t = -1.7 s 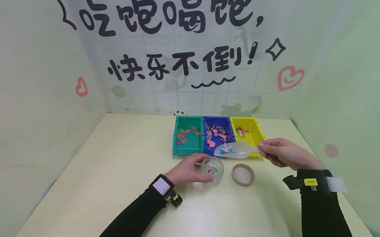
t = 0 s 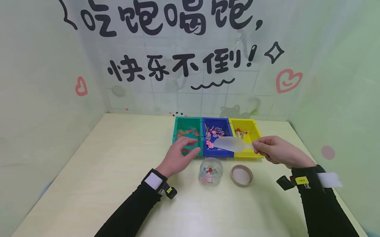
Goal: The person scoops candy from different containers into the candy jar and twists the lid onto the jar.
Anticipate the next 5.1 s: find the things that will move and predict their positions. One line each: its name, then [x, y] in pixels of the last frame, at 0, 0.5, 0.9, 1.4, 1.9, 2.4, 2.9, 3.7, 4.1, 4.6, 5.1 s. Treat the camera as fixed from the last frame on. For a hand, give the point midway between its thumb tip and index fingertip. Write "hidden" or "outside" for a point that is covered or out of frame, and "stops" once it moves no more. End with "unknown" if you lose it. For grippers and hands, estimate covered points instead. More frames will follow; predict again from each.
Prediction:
translucent plastic scoop: [232, 144] [228, 132] [228, 126] [227, 123] [209, 129] [195, 143] [186, 137] [183, 134] [186, 130] [189, 133] [194, 130]
left hand: [196, 144] [179, 132] [173, 132] [173, 137] stops
right hand: [249, 149] [243, 140] [242, 136] [240, 132] [221, 134] [202, 143] [190, 142] [187, 139] [192, 136] [198, 140] [204, 139]

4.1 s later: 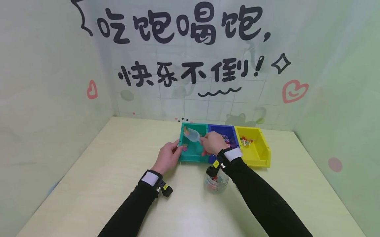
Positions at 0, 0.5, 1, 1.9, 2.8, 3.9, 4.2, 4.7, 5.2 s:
translucent plastic scoop: [193, 136] [196, 139] [201, 136] [213, 136] [234, 144] [250, 158] [248, 165] [242, 172] [239, 172]
orange gummy candies: [186, 133] [188, 135] [191, 130] [199, 130] [217, 138] [229, 152] [227, 161] [221, 174] hidden
left hand: [180, 142] [180, 142] [180, 142] [179, 137] [193, 140] [214, 173] stops
right hand: [198, 141] [205, 146] [210, 145] [224, 145] [250, 155] [271, 167] [268, 172] [260, 175] [258, 174]

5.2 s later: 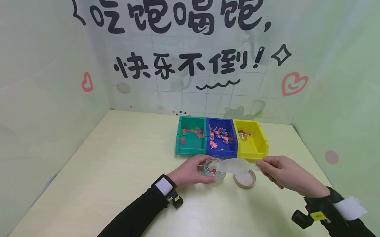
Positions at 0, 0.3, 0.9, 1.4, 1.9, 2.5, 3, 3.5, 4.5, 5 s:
translucent plastic scoop: [236, 166] [236, 167] [236, 168] [235, 163] [236, 149] [245, 132] [239, 136] [229, 143] [221, 138] [221, 137]
left hand: [211, 167] [211, 167] [210, 166] [207, 155] [194, 139] [176, 132] [177, 135] stops
right hand: [255, 169] [254, 169] [255, 170] [253, 168] [252, 161] [253, 146] [248, 139] [234, 140] [223, 142] [222, 143]

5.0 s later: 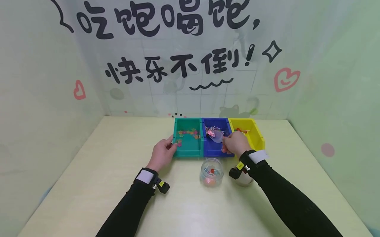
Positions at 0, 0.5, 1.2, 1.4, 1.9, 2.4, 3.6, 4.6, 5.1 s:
translucent plastic scoop: [217, 136] [217, 137] [216, 136] [214, 138] [215, 135] [215, 134] [216, 134] [224, 129] [230, 127]
bunch of swirl lollipops: hidden hidden hidden hidden [210, 131] [209, 129] [210, 126] [218, 123] [221, 120]
right hand: [219, 142] [219, 143] [220, 141] [216, 143] [216, 141] [216, 140] [220, 143] [230, 140] [239, 139]

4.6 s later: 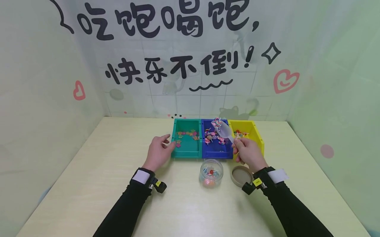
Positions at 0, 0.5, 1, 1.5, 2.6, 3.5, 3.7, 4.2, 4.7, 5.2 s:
translucent plastic scoop: [224, 130] [229, 128] [239, 128] [249, 132] [243, 155] [233, 167] [232, 166] [232, 166] [232, 163] [240, 148]
bunch of swirl lollipops: [217, 124] [221, 121] [228, 121] [235, 125] [228, 151] [219, 172] [215, 171] [210, 172] stops
left hand: [171, 138] [174, 133] [186, 137] [203, 155] [207, 169] [207, 168] [207, 168] [207, 168] [205, 163] [190, 142]
right hand: [229, 141] [238, 140] [251, 140] [263, 144] [263, 163] [248, 167] [248, 166] [250, 166] [250, 166] [257, 158]

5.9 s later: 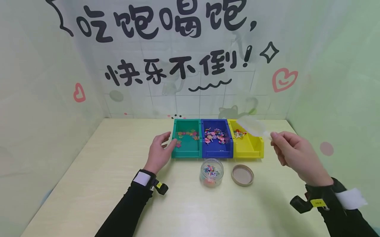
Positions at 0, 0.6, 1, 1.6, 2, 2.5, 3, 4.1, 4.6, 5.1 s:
translucent plastic scoop: [254, 127] [257, 123] [256, 127] [251, 140] [247, 138] [244, 139] [242, 137] [246, 132] [251, 130] [254, 130]
bunch of small round lollipops: [239, 133] [239, 133] [239, 133] [239, 133] [239, 133] [238, 132] [239, 132] [240, 127] [244, 124] [247, 124]
right hand: [266, 142] [265, 134] [261, 134] [253, 145] [246, 146] [243, 147] [242, 146] [251, 142] [258, 140] [263, 138]

